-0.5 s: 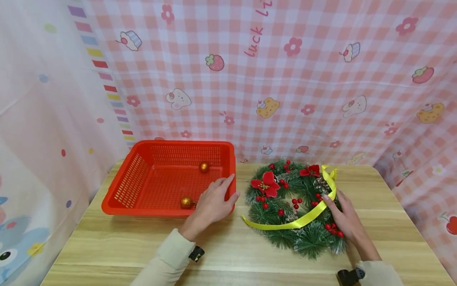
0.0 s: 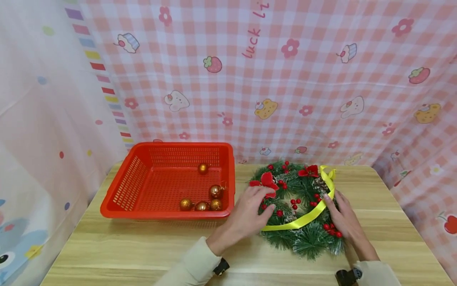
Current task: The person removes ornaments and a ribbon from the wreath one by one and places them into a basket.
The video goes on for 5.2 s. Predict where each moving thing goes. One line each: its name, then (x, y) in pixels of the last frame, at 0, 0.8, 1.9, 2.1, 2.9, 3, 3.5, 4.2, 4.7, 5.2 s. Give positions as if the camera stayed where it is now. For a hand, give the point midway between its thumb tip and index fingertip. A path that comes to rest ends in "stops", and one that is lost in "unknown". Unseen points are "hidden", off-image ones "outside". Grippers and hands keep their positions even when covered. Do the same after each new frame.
yellow satin ribbon: (303, 220) (306, 218) (295, 193) (295, 196) (289, 187) (288, 182) (268, 159) (197, 138) (164, 142) (149, 151)
left hand: (272, 196) (307, 209) (287, 189) (286, 188) (281, 180) (277, 176) (247, 152) (174, 126) (137, 130) (123, 140)

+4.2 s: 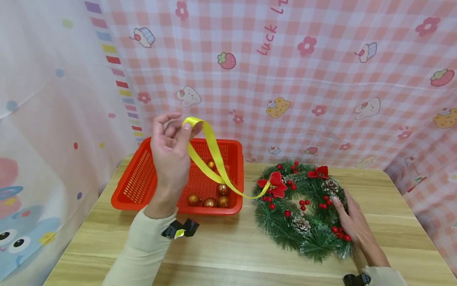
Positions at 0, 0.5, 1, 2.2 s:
yellow satin ribbon: (209, 135) (176, 137) (160, 146) hidden
left hand: (187, 122) (150, 124) (136, 134) unknown

